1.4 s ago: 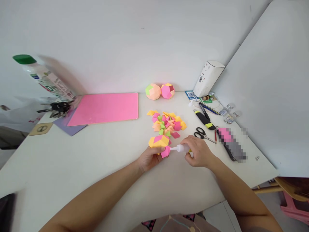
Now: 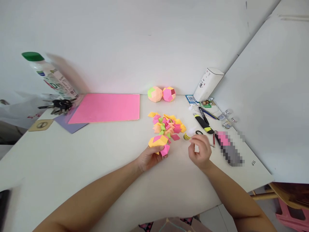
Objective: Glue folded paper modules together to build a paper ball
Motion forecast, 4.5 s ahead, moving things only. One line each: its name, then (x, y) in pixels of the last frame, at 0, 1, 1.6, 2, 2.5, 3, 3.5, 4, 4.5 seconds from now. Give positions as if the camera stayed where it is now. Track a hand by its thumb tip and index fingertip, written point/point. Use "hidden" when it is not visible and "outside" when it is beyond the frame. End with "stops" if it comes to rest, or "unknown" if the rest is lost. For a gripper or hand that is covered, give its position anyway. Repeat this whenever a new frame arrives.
pink folded paper module: (175, 137) (174, 149) (175, 150) (174, 152) (173, 154) (173, 154) (173, 157) (173, 155) (171, 154)
left hand: (165, 147)/(166, 141) (164, 144)/(166, 140) (166, 147)/(167, 142) (167, 149)/(169, 143) (168, 151)/(170, 143) (168, 152)/(170, 144) (169, 155)/(171, 147) (168, 153)/(173, 147) (172, 154)/(171, 152)
right hand: (189, 143)/(188, 138) (175, 149)/(174, 147) (177, 150)/(177, 148) (176, 152)/(176, 151) (175, 154)/(175, 153) (175, 154)/(175, 153) (174, 155)/(174, 152) (175, 152)/(177, 151) (173, 152)/(174, 151)

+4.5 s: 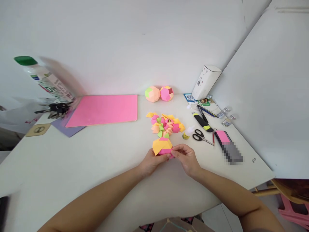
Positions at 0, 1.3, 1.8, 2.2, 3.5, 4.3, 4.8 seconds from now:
small clear glue bottle: (188, 133) (179, 148) (179, 149) (179, 149) (181, 148) (191, 138) (191, 131)
left hand: (171, 154)/(170, 153) (163, 150)/(167, 144) (163, 150)/(167, 144) (163, 150)/(166, 145) (163, 150)/(166, 144) (162, 148)/(164, 145) (162, 147)/(165, 144)
right hand: (172, 152)/(173, 151) (183, 148)/(175, 143) (180, 152)/(174, 145) (181, 150)/(175, 145) (183, 146)/(175, 146) (183, 140)/(185, 133) (185, 138)/(194, 127)

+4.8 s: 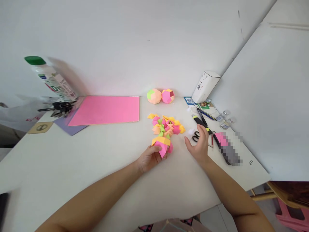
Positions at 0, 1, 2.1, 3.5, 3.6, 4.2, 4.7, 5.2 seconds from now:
pink folded paper module: hidden (177, 135) (172, 151) (172, 155) stops
left hand: (163, 148)/(166, 145) (163, 147)/(168, 144) (164, 148)/(168, 145) (167, 153)/(170, 150) (168, 153)/(170, 150) (168, 154)/(171, 150) (170, 155)/(174, 153) (171, 156)/(172, 157)
right hand: (185, 139)/(194, 129) (180, 140)/(177, 138) (173, 150)/(172, 153) (173, 153)/(173, 156) (173, 153)/(173, 156) (172, 153)/(173, 157) (172, 151)/(173, 156) (172, 154)/(172, 158)

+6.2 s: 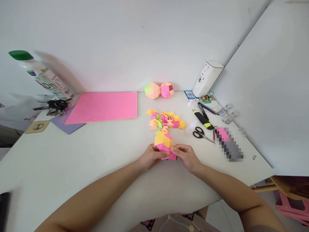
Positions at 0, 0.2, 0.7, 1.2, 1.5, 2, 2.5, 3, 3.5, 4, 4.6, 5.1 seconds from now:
small clear glue bottle: (192, 126) (192, 126) (192, 126) (192, 126) (192, 126) (192, 126) (192, 126) (192, 131) (191, 142) (192, 144) (187, 146) (188, 145)
left hand: (170, 154)/(169, 153) (170, 154)/(169, 152) (170, 153)/(171, 152) (171, 152)/(170, 154) (170, 153)/(170, 155) (172, 154)/(171, 153) (168, 151)/(169, 151) (168, 150)/(171, 147) (168, 148)/(172, 146) (169, 151)/(174, 148) (169, 153)/(172, 150) (169, 154)/(172, 150)
right hand: (173, 149)/(172, 155) (173, 148)/(171, 154) (171, 150)/(172, 155) (172, 149)/(170, 153) (172, 150)/(170, 154) (172, 150)/(171, 155) (206, 129)/(215, 120) (186, 135)/(188, 125) (187, 149)/(191, 137) (193, 149)/(192, 138) (187, 153)/(188, 140) (188, 150)/(188, 139)

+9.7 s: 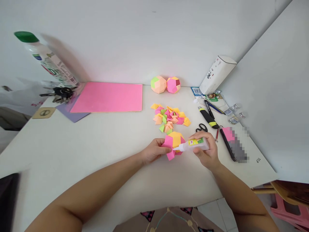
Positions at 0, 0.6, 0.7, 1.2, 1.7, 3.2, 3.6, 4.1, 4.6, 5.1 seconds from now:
small clear glue bottle: (194, 144) (195, 145) (195, 146) (195, 146) (195, 145) (195, 143) (195, 143) (199, 129) (195, 130) (194, 129)
left hand: (173, 151)/(178, 148) (173, 152)/(177, 149) (173, 151)/(176, 149) (173, 151)/(176, 149) (174, 151)/(176, 147) (173, 151)/(177, 147) (173, 152)/(178, 147) (170, 151)/(173, 151) (168, 156)/(171, 154) (170, 149)/(173, 147)
right hand: (194, 149)/(195, 139) (194, 148)/(196, 139) (194, 149)/(196, 140) (194, 149)/(195, 140) (193, 148)/(195, 140) (194, 146)/(195, 138) (194, 146)/(195, 138) (206, 126)/(200, 130) (192, 129)/(200, 136) (198, 136)/(199, 144)

